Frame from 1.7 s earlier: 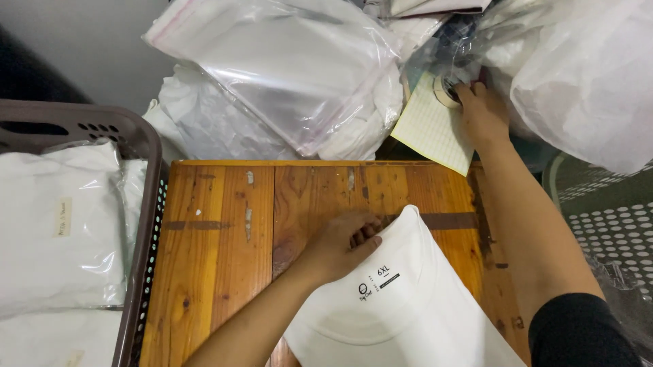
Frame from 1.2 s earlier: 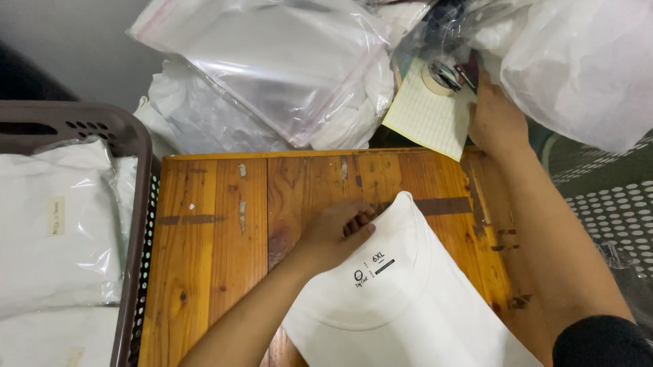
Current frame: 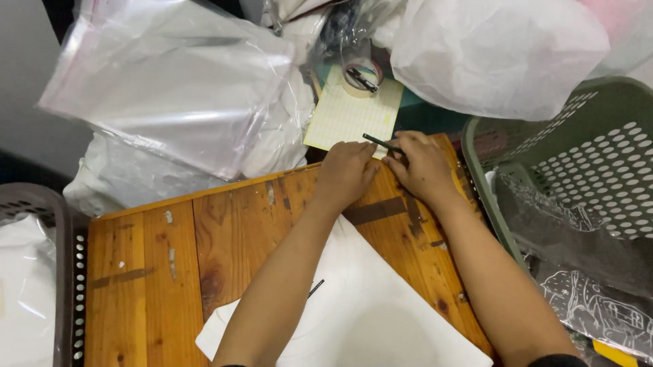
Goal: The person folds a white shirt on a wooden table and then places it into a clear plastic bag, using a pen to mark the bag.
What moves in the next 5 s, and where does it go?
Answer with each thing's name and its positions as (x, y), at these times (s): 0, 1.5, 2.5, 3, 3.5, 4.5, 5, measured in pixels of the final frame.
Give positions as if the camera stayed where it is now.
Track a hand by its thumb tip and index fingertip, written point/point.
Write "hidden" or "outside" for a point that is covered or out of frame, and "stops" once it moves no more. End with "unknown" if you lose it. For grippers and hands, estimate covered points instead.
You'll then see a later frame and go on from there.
folded white T-shirt: (352, 321) (352, 321) (348, 342) (366, 332) stops
dark green pencil: (384, 144) (390, 149) (343, 207) (228, 360) outside outside outside
left hand: (374, 168)/(376, 150) (373, 161)/(376, 153) (189, 321)/(188, 311) (231, 345)/(233, 340) (220, 351)/(225, 330) (225, 341)/(229, 325) (226, 341)/(229, 326)
right hand: (388, 162)/(400, 160) (389, 153)/(400, 162) (332, 208)/(352, 224) (223, 363)/outside (226, 354)/outside outside outside

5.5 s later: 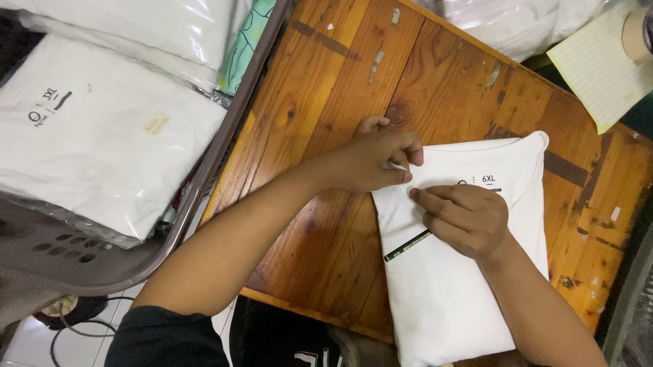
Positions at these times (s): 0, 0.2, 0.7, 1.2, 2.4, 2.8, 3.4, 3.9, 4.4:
folded white T-shirt: (459, 255) (459, 254) (458, 253) (459, 254) (453, 248) (471, 247) (467, 243) stops
dark green pencil: (410, 244) (410, 243) (408, 241) (432, 243) (593, 227) (487, 253) (465, 256) (463, 252) (461, 252)
left hand: (409, 177)/(414, 166) (409, 178)/(414, 167) (412, 178)/(415, 167) (418, 186)/(416, 168) (416, 197)/(423, 176) (408, 196)/(419, 167) (397, 194)/(414, 170) (391, 190)/(411, 165) (390, 192)/(410, 167)
right hand: (420, 212)/(430, 224) (419, 212)/(430, 224) (418, 209)/(429, 223) (436, 206)/(449, 225) (628, 229)/(526, 168) (439, 228)/(430, 213) (414, 214)/(419, 205) (406, 208)/(413, 205) (406, 207)/(413, 208)

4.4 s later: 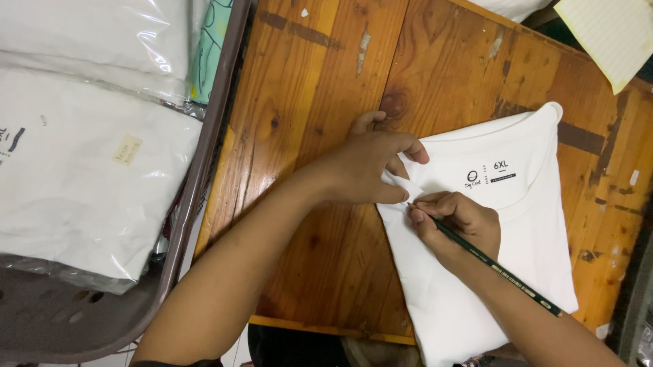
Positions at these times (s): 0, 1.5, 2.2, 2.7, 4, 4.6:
left hand: (398, 201)/(416, 168) (401, 194)/(418, 168) (401, 193)/(418, 170) (403, 192)/(420, 169) (409, 196)/(421, 177) (410, 194)/(421, 177)

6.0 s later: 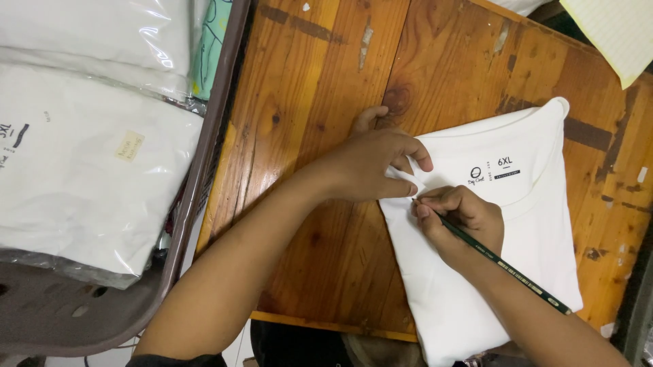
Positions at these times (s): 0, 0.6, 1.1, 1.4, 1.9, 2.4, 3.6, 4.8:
dark green pencil: (492, 256) (501, 262) (493, 275) (499, 258) stops
right hand: (421, 207)/(427, 208) (429, 211)/(438, 216) (426, 219)/(434, 218) (428, 210)/(436, 213) stops

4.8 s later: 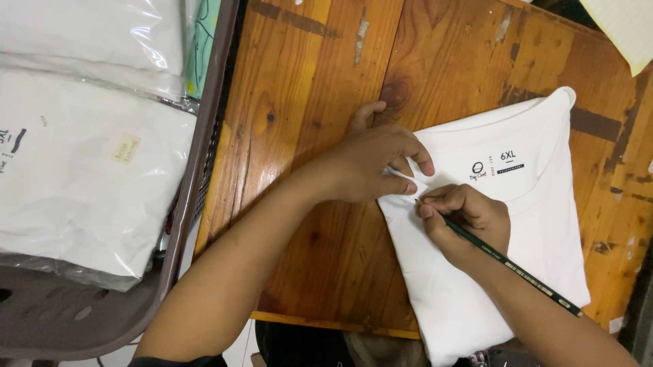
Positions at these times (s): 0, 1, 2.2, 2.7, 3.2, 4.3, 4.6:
folded white T-shirt: (486, 226) (486, 228) (487, 227) (487, 228) (487, 228) (505, 244) (502, 245)
dark green pencil: (498, 257) (498, 260) (506, 258) (503, 258) (513, 257) (588, 171) (628, 163)
left hand: (413, 189)/(425, 177) (413, 189)/(424, 178) (415, 190)/(427, 179) (416, 188)/(426, 179) (416, 175)/(427, 166) (408, 157)/(412, 138) (405, 149)/(391, 138)
right hand: (424, 209)/(431, 210) (422, 209)/(430, 213) (428, 209)/(436, 212) (427, 210)/(434, 212) (437, 206)/(444, 209) (559, 128)/(573, 117) (565, 111)/(587, 94)

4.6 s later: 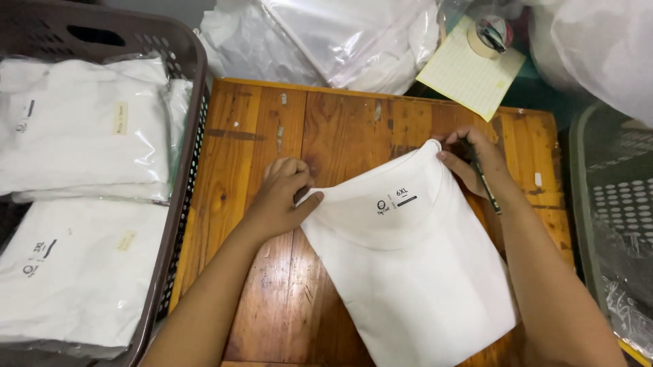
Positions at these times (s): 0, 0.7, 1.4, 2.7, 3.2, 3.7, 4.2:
dark green pencil: (483, 178) (459, 168) (451, 175) stops
left hand: (318, 199)/(308, 194) (308, 199)/(306, 188) (314, 197)/(310, 193) (372, 257)/(388, 206) (368, 259)/(380, 201) (362, 238)/(367, 188) (357, 232)/(369, 187)
right hand: (430, 153)/(441, 140) (423, 141)/(442, 133) (423, 141)/(429, 142) (462, 129)/(447, 111) (450, 133)/(446, 114) (452, 131)/(448, 121) (455, 131)/(460, 119)

